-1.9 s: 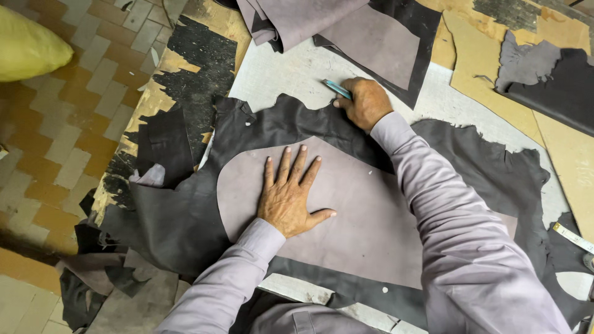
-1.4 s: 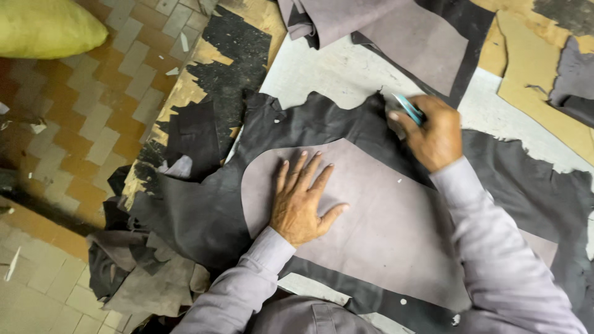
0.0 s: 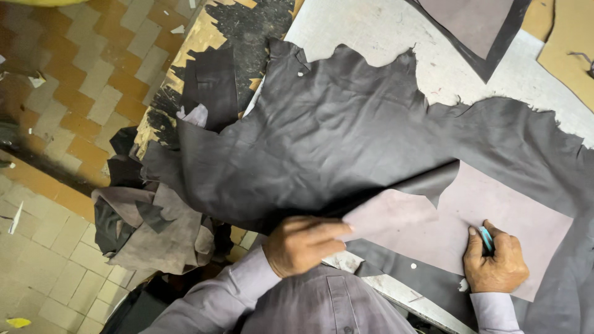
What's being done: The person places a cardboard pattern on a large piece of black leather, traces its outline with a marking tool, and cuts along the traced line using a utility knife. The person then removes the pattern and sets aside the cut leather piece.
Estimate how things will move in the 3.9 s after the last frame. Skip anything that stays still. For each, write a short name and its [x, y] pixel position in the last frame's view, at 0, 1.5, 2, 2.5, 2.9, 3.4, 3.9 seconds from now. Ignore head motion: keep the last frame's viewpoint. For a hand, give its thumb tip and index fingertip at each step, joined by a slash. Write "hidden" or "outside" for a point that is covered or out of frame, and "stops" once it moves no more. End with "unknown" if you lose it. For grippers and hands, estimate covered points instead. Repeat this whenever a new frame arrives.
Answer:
teal utility knife: [486, 239] [490, 238] [505, 295] [494, 290] [506, 225] [284, 151] [259, 135]
mauve sleeve-shaped pattern: [459, 223] [396, 187] [379, 190] [406, 202] [408, 204] [389, 187] [389, 187]
left hand: [339, 246]/[339, 247] [294, 195]/[291, 182] [309, 221]/[306, 208] [311, 224]/[310, 214] [321, 209]/[315, 192] [322, 212]/[312, 195] [320, 212]/[309, 194]
right hand: [474, 229]/[484, 230] [478, 234]/[487, 234] [494, 280]/[505, 275] [485, 282]/[494, 275] [500, 230]/[501, 214] [292, 177]/[265, 188] [279, 181]/[264, 185]

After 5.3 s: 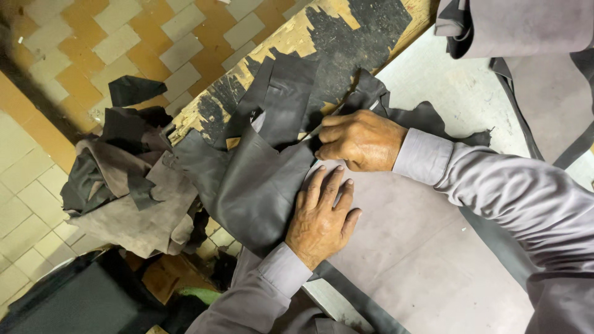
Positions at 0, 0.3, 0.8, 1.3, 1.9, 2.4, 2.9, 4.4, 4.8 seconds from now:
teal utility knife: [316, 151] [333, 145] [352, 143] [374, 148] [390, 159] [376, 149] [373, 149] [437, 165] [447, 165]
large black leather hide: [269, 190] [269, 190] [269, 190] [269, 190] [506, 213] [513, 218] [499, 209] stops
left hand: [359, 212]/[350, 183] [358, 210]/[350, 184] [361, 213]/[354, 187] [363, 212]/[358, 185] [341, 134]/[353, 110] [351, 145]/[361, 119] [367, 162]/[358, 126] stops
right hand: [344, 156]/[322, 156] [360, 146]/[337, 145] [372, 154]/[354, 143] [392, 160]/[377, 146] [412, 179]/[393, 153] [392, 163]/[383, 149] [389, 162]/[380, 147] [455, 177]/[442, 165] [476, 172]/[459, 163]

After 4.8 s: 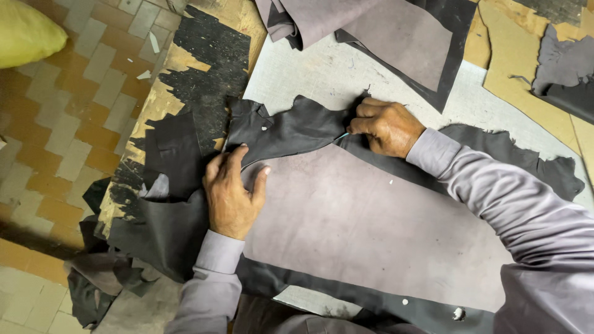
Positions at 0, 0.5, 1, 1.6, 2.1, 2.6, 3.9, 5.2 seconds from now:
teal utility knife: [343, 136] [378, 229] [344, 306] [244, 277] [262, 278] [328, 305] [389, 309] [453, 327]
left hand: [267, 170]/[245, 148] [222, 234]/[224, 216] [229, 241]/[231, 217] [232, 284]/[238, 251] [234, 284]/[240, 251] [246, 296]/[247, 263] [305, 298]/[307, 274] [381, 320]/[383, 292]
right hand: [369, 131]/[350, 131] [372, 232]/[374, 217] [339, 294]/[346, 282] [263, 289]/[245, 271] [272, 292]/[264, 274] [334, 314]/[325, 300] [402, 326]/[390, 305] [435, 330]/[426, 315]

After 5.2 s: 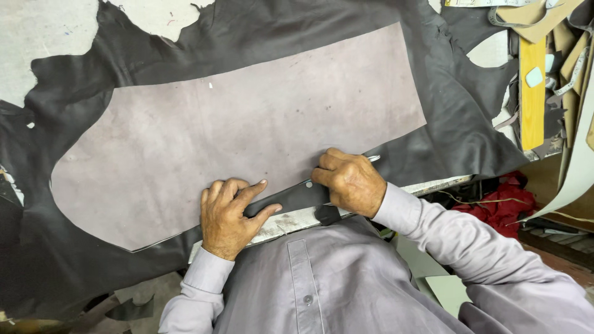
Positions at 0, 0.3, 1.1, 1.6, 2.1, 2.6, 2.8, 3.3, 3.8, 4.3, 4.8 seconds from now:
teal utility knife: [343, 169] [363, 157] [360, 160] [413, 136] [450, 119] [460, 113] [481, 101] [433, 47] [424, 36] [423, 31] [435, 92]
left hand: [279, 208]/[264, 184] [280, 207]/[266, 183] [362, 176]/[350, 141] [365, 174]/[351, 141] [366, 174]/[353, 142] [367, 175]/[353, 140] [378, 163]/[361, 132] [410, 105]/[410, 35] [405, 110]/[411, 22] stops
right hand: [332, 182]/[314, 176] [380, 160]/[358, 155] [366, 165]/[359, 158] [423, 137]/[405, 134] [462, 124]/[444, 119] [474, 116]/[461, 111] [488, 109]/[486, 98] [428, 59]/[436, 35] [419, 45]/[425, 16] [419, 34]/[423, 10] [429, 93]/[430, 71]

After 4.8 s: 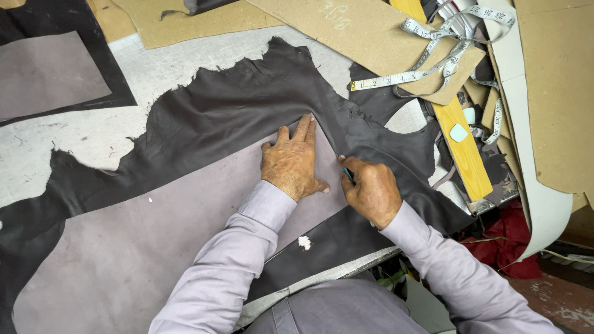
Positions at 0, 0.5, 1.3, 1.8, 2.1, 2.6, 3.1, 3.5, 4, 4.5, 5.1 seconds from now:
teal utility knife: [349, 174] [376, 225] [341, 232] [340, 233] [340, 232] [325, 249] [296, 249] [296, 246] [336, 223] [336, 206] [330, 202]
left hand: [326, 195]/[310, 120] [327, 197]/[312, 122] [188, 320]/[179, 310] [186, 321]/[180, 313] [186, 323]/[179, 315] [221, 307]/[221, 298] [271, 259]/[275, 250] [272, 259]/[278, 248] [272, 258]/[277, 247] [98, 282]/[79, 270] outside
right hand: [344, 176]/[340, 157] [373, 226]/[369, 208] [332, 226]/[333, 216] [330, 226]/[331, 216] [330, 226]/[332, 217] [326, 258]/[312, 243] [318, 245]/[291, 248] [307, 242]/[291, 243] [357, 224]/[334, 218] [320, 198]/[320, 187] [316, 193]/[314, 185]

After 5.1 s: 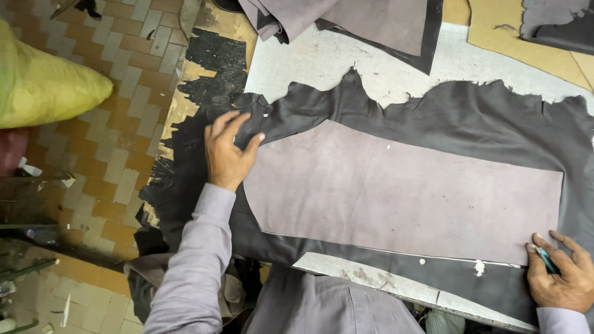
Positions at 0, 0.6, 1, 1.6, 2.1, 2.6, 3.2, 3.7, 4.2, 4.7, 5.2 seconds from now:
teal utility knife: [545, 259] [547, 260] [545, 259] [571, 242] [345, 120] [359, 129] [412, 144] [460, 156] [520, 168] [573, 176] outside
left hand: [263, 138]/[251, 118] [302, 106]/[301, 97] [350, 158]/[341, 137] [345, 160]/[332, 132] [342, 161]/[332, 129] [341, 162]/[333, 128] [346, 158]/[334, 127] [349, 159]/[335, 129] [348, 162]/[337, 132] [342, 165]/[329, 136] [349, 164]/[337, 122]
right hand: [530, 242]/[537, 235] [532, 243]/[540, 236] [534, 244]/[540, 238] [535, 243]/[545, 232] [357, 130]/[348, 115] [347, 129]/[338, 117] [401, 148]/[389, 134] [448, 160]/[434, 146] [504, 174]/[491, 158] [588, 189]/[574, 175] outside

